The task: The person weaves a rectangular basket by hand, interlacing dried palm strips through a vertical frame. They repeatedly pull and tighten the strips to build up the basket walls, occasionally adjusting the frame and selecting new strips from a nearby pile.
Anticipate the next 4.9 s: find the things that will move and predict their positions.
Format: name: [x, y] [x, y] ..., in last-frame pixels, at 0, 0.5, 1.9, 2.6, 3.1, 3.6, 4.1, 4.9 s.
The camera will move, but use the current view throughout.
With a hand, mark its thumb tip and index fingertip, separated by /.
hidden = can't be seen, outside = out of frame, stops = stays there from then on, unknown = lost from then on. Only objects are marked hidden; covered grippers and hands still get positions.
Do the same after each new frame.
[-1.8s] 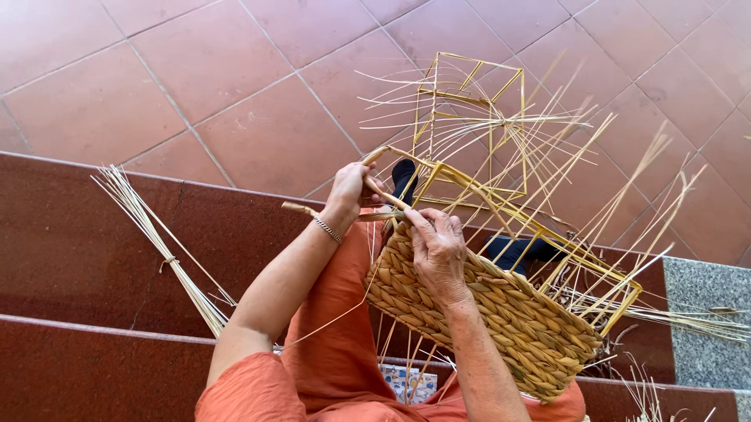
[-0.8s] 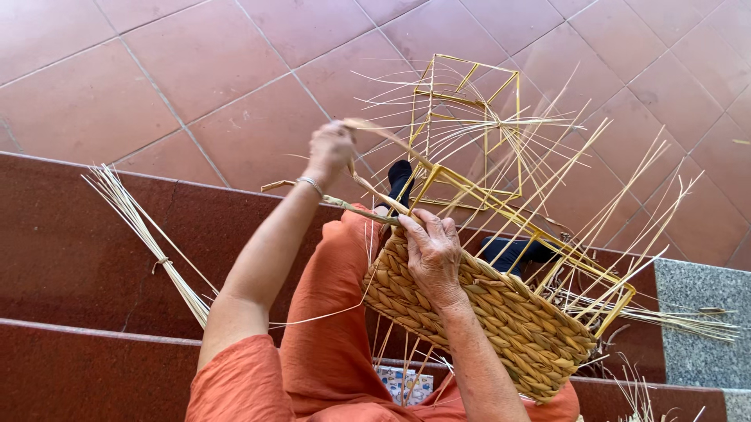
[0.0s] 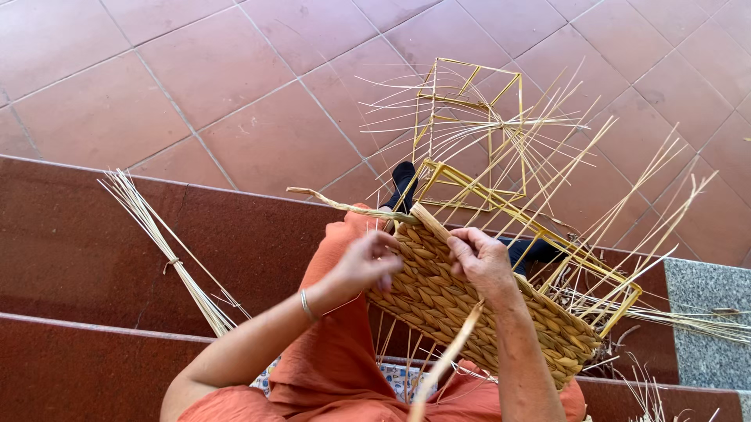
long dried palm strip: [472, 316] [472, 323] [359, 177] [330, 275] [424, 312] [408, 299] [410, 294] [441, 271]
dried palm strip with greenish base: [346, 207] [426, 289] [443, 191] [490, 208] [501, 164] [554, 150] [556, 282] [514, 297]
left hand: [403, 260]/[401, 243] [408, 217]/[400, 217] [413, 206]/[417, 207] [420, 217]/[424, 203] [434, 207]/[428, 185] [430, 214]/[430, 202] [427, 225]/[424, 218] [438, 218]/[441, 222]
right hand: [449, 242]/[446, 240] [450, 245]/[454, 247] [443, 207]/[464, 187] [488, 220]/[512, 199] [418, 320]/[412, 303] [432, 286]/[428, 276] [446, 227]/[463, 231] [434, 271]/[438, 269]

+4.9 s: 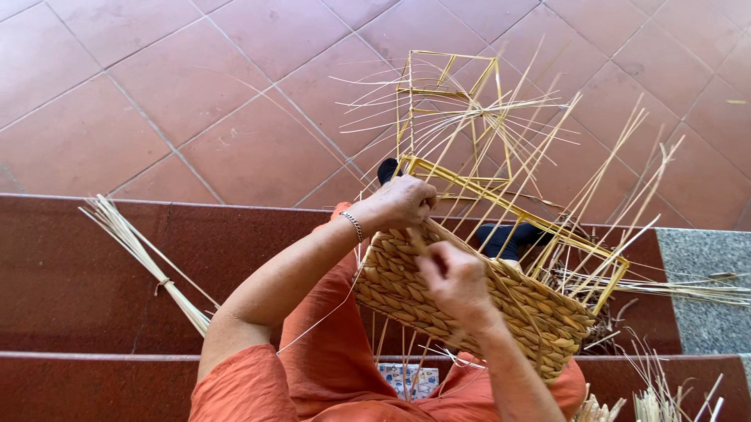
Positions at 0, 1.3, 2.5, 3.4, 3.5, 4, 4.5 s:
partly woven basket on yellow frame: [483, 272] [448, 274] [477, 279] [477, 275] [477, 275] [476, 274] [471, 275]
long dried palm strip: [428, 258] [466, 271] [441, 307] [447, 244] [447, 246] [475, 272] [484, 323]
dried palm strip with greenish base: [493, 272] hidden [472, 230] [455, 295] [455, 296] [466, 242] [473, 242]
left hand: [422, 207]/[426, 210] [429, 214]/[446, 176] [436, 236]/[436, 225] [434, 221]/[431, 210] [436, 216]/[437, 195] [442, 232]/[452, 228] [451, 233]/[450, 224]
right hand: [421, 258]/[426, 256] [467, 246]/[469, 246] [498, 234]/[494, 239] [446, 241]/[461, 240] [449, 246]/[457, 249] [480, 248]/[487, 245] [484, 252]/[483, 254]

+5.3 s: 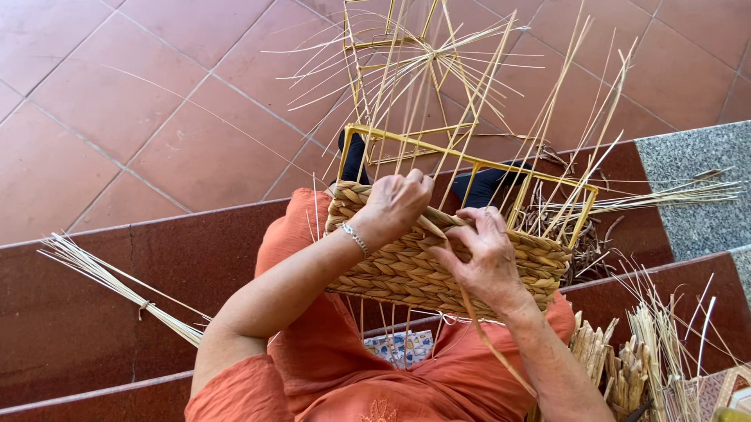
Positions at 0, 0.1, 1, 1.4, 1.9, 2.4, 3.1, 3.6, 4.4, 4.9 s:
partly woven basket on yellow frame: [455, 234] [453, 235] [451, 236] [451, 236] [448, 235] [445, 237] [445, 239] [433, 221] [444, 233] [451, 245]
long dried palm strip: [469, 305] [483, 282] [486, 270] [488, 275] [491, 246] [515, 284] [529, 271] [494, 254] [506, 261] [470, 269]
dried palm strip with greenish base: [446, 219] [448, 221] [449, 210] [462, 246] [452, 218] [470, 217] hidden hidden hidden hidden
thick dried palm strip: hidden hidden hidden hidden hidden hidden hidden hidden [636, 307] [549, 286]
left hand: [414, 198]/[418, 184] [419, 198]/[418, 195] [416, 217]/[419, 207] [420, 196]/[418, 180] [430, 211]/[439, 205] [451, 206]/[444, 202] [446, 197]/[438, 188] [438, 196]/[437, 186] [440, 200]/[443, 190] [424, 229]/[426, 223]
right hand: [435, 255]/[453, 238] [451, 247]/[459, 237] [444, 218]/[450, 207] [454, 231]/[459, 221] [468, 222]/[482, 214] [473, 218]/[474, 225] [481, 230]/[495, 236] [579, 325]/[579, 327] [646, 304]/[643, 295] [457, 224]/[464, 225]

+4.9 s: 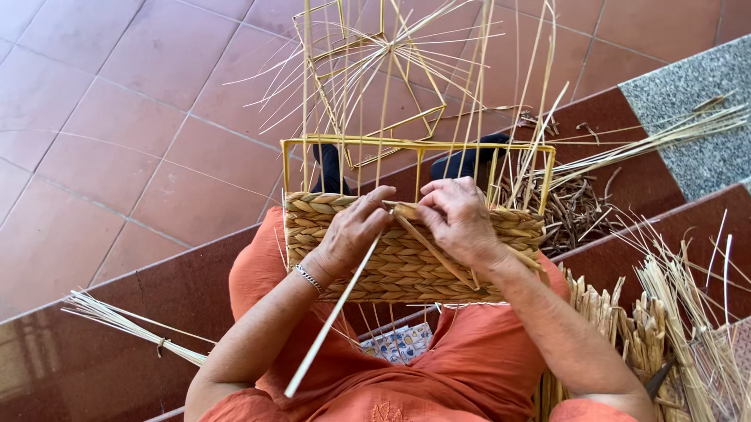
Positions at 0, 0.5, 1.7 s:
long dried palm strip: [437, 252] [431, 253] [412, 141]
thick dried palm strip: [516, 256] [526, 241] [521, 256]
left hand: [386, 220]/[385, 214] [391, 196]/[386, 190] [403, 202]/[402, 208]
right hand: [416, 209]/[424, 209] [406, 206]/[414, 198] [415, 184]/[409, 167]

